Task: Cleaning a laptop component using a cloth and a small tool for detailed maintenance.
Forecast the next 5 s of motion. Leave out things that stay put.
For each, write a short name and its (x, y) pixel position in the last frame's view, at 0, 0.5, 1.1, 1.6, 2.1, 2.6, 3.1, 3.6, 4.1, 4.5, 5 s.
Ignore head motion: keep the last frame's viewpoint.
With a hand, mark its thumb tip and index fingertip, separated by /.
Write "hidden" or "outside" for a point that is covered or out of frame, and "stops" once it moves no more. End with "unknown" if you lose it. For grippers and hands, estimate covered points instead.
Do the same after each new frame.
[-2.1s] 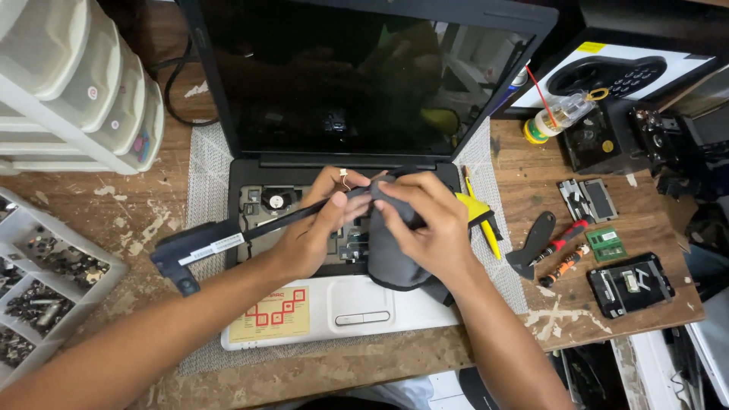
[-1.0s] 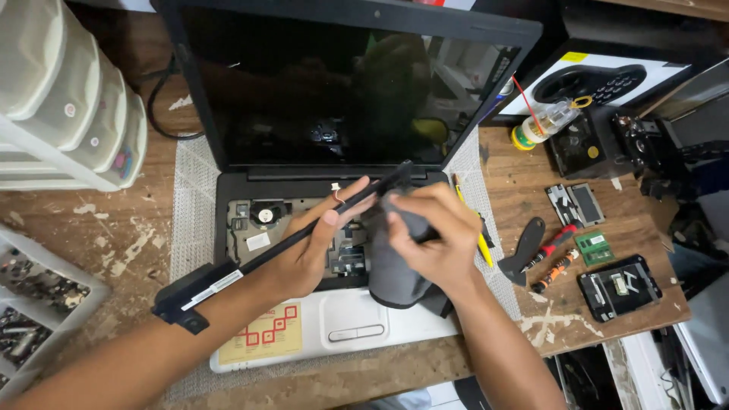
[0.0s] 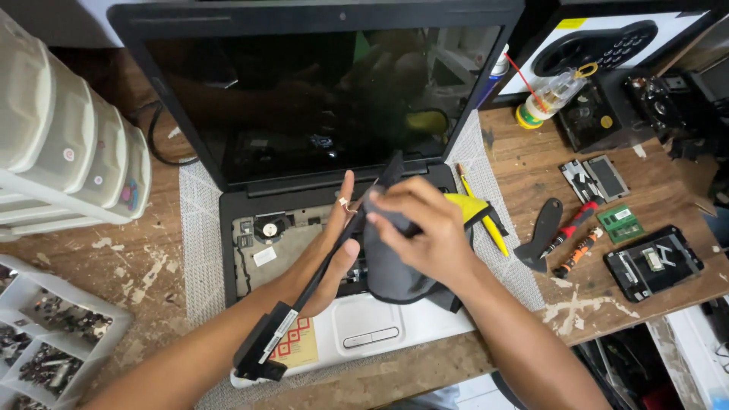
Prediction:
long black laptop speaker bar: (333, 253) (333, 253) (321, 254) (313, 251) (323, 253) (373, 257) (386, 239) (412, 187) (413, 167) (417, 182) (413, 174)
gray and yellow microfiber cloth: (408, 251) (409, 257) (407, 248) (400, 251) (403, 249) (410, 257) (421, 242) (434, 210) (416, 227) (431, 215) (410, 229)
left hand: (355, 238)/(351, 169) (353, 241)/(350, 171) (343, 237)/(349, 171) (335, 235)/(358, 178) (348, 239)/(366, 179) (369, 265)/(377, 189) (358, 257)/(386, 197) (370, 269)/(372, 200) (354, 228)/(374, 213) (361, 236)/(377, 238) (359, 232)/(373, 233)
right hand: (368, 211)/(368, 203) (360, 234)/(355, 231) (387, 194)/(383, 186) (375, 204)/(373, 194) (379, 201)/(378, 187) (387, 200)/(390, 191) (416, 173)/(431, 177) (472, 140)/(481, 151) (421, 165)/(435, 163) (467, 144)/(476, 153) (421, 174)/(438, 178)

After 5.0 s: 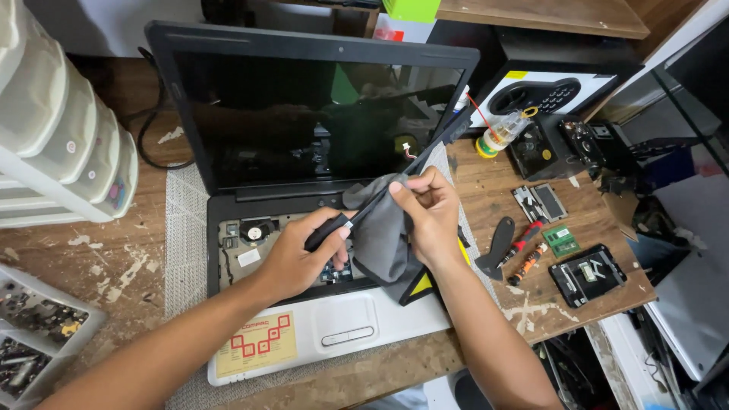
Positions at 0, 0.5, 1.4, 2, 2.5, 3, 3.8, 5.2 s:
long black laptop speaker bar: (393, 182) (403, 188) (400, 187) (394, 173) (393, 168) (397, 173) (409, 191) (400, 166)
gray and yellow microfiber cloth: (387, 233) (412, 211) (400, 216) (376, 234) (375, 241) (374, 241) (416, 211) (375, 238)
left hand: (346, 229)/(358, 230) (351, 239)/(366, 229) (350, 237)/(364, 221) (345, 226)/(358, 215) (346, 231)/(341, 218) (351, 235)/(341, 226) (355, 243)/(345, 236) (346, 239)/(335, 222)
right hand: (399, 185)/(413, 189) (452, 157)/(468, 157) (433, 165)/(458, 153) (378, 194)/(410, 172) (350, 225)/(378, 185) (363, 212)/(401, 191) (458, 155)/(484, 160) (351, 225)/(380, 196)

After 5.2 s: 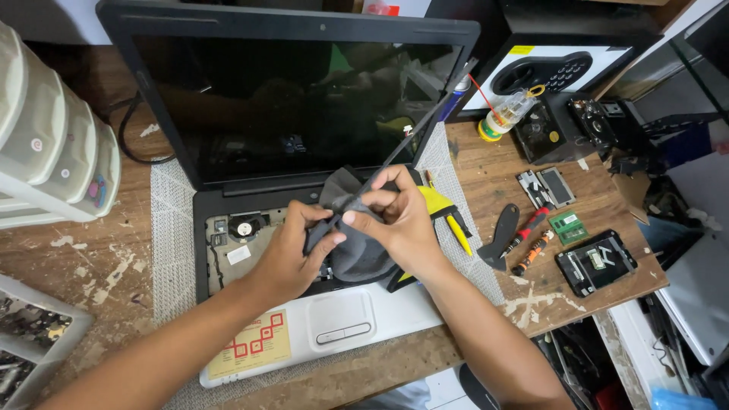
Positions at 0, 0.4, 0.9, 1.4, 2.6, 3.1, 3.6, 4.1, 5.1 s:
long black laptop speaker bar: (393, 155) (392, 157) (402, 166) (398, 169) (403, 180) (404, 178) (408, 187) (401, 186) (390, 154)
gray and yellow microfiber cloth: (367, 233) (364, 233) (385, 213) (381, 222) (402, 202) (402, 203) (413, 201) (407, 204) (362, 225)
left hand: (337, 234)/(326, 216) (336, 236)/(334, 218) (346, 245)/(343, 237) (346, 247)/(341, 233) (341, 237)/(334, 244) (343, 245)/(342, 236) (341, 249)/(340, 242) (340, 248)/(339, 242) (330, 218)/(324, 221)
right hand: (341, 220)/(372, 188) (349, 212)/(369, 204) (415, 165)/(441, 173) (392, 178)/(420, 177) (449, 153)/(473, 157) (445, 153)/(474, 155) (476, 142)/(486, 153) (456, 150)/(476, 155) (361, 211)/(390, 182)

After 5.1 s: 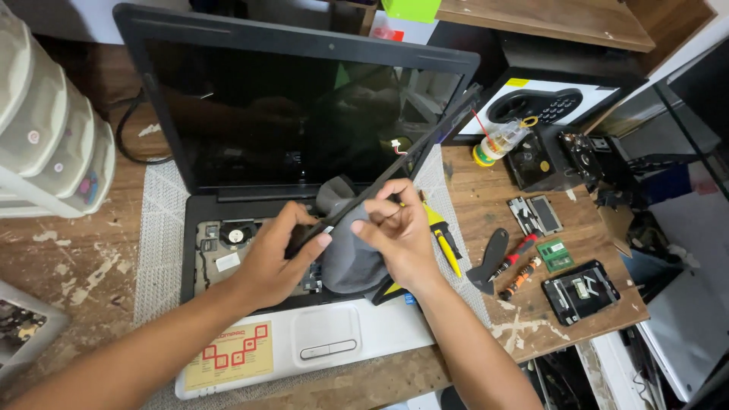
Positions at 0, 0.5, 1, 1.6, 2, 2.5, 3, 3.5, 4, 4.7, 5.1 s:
long black laptop speaker bar: (387, 173) (387, 181) (393, 187) (395, 183) (395, 181) (384, 161) (367, 147) (399, 179) (392, 171) (365, 199) (365, 204)
gray and yellow microfiber cloth: (355, 241) (354, 244) (358, 239) (365, 236) (362, 238) (357, 245) (354, 231) (350, 232) (363, 244) (374, 247) (369, 248)
left hand: (324, 232)/(318, 234) (333, 249)/(313, 234) (335, 255)/(318, 234) (336, 266)/(334, 246) (334, 260)/(330, 246) (307, 225)/(313, 230) (294, 197)/(317, 221) (300, 208)/(322, 218) (305, 207)/(325, 233) (322, 239)/(322, 292) (326, 248)/(323, 306)
right hand: (355, 228)/(386, 200) (336, 242)/(360, 206) (323, 261)/(354, 212) (321, 270)/(343, 215) (324, 266)/(343, 216) (346, 234)/(371, 193) (327, 252)/(317, 247) (312, 253)/(304, 258) (376, 220)/(392, 200) (379, 207)/(390, 200) (372, 215)/(381, 207)

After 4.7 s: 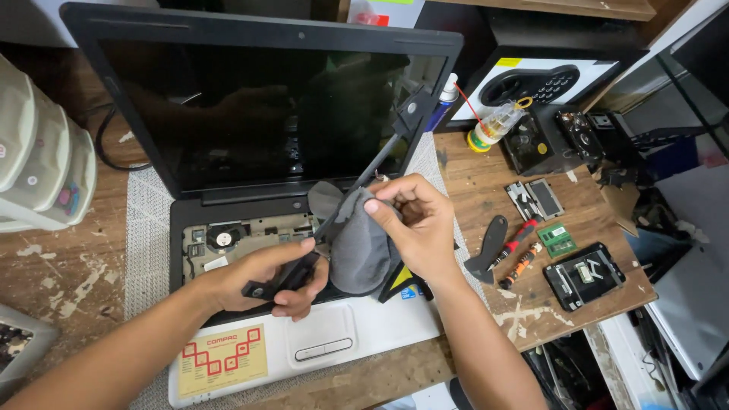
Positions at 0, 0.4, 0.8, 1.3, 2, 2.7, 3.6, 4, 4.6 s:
long black laptop speaker bar: (351, 196) (351, 201) (350, 203) (323, 226) (334, 234) (333, 235) (341, 226) (344, 223) (335, 226)
gray and yellow microfiber cloth: (362, 245) (359, 246) (357, 248) (352, 246) (383, 237) (381, 240) (387, 235) (388, 237) (502, 193)
left hand: (309, 240)/(312, 294) (313, 249)/(314, 308) (309, 240)/(328, 302) (313, 231)/(292, 281) (316, 249)/(284, 299) (316, 251)/(286, 298) (325, 259)/(300, 303) (326, 250)/(302, 294) (324, 250)/(295, 303)
right hand: (366, 203)/(377, 196) (359, 212)/(368, 204) (356, 213)/(365, 206) (330, 232)/(331, 215) (376, 180)/(382, 177) (374, 182)/(382, 181) (388, 175)/(396, 176) (396, 180)/(405, 182) (567, 141)/(570, 158)

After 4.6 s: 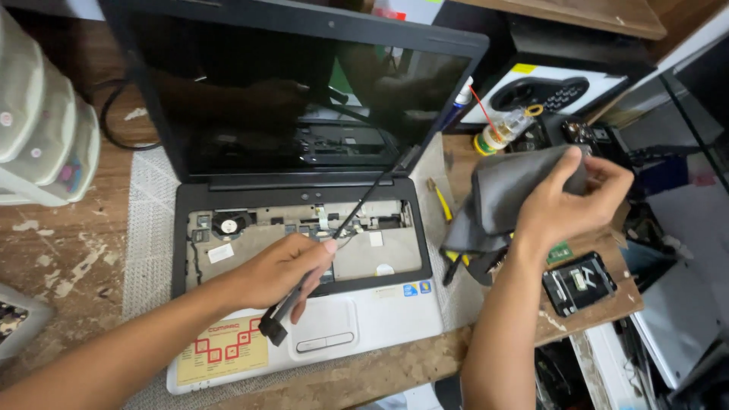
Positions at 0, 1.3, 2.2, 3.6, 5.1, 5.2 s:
long black laptop speaker bar: (347, 222) (295, 205) (337, 224) (635, 252) (641, 239) (641, 239)
gray and yellow microfiber cloth: (510, 199) (498, 192) (498, 192) (516, 194) (486, 158) (478, 148)
left hand: (336, 245)/(303, 297) (247, 217)/(251, 210) (296, 236)/(303, 206) (511, 273)/(530, 258) (469, 181)/(471, 173) (471, 196)/(468, 181)
right hand: (582, 152)/(584, 170) (379, 211)/(372, 182) (381, 216)/(384, 210) (625, 272)/(629, 270) (511, 171)/(524, 152) (489, 181)/(503, 149)

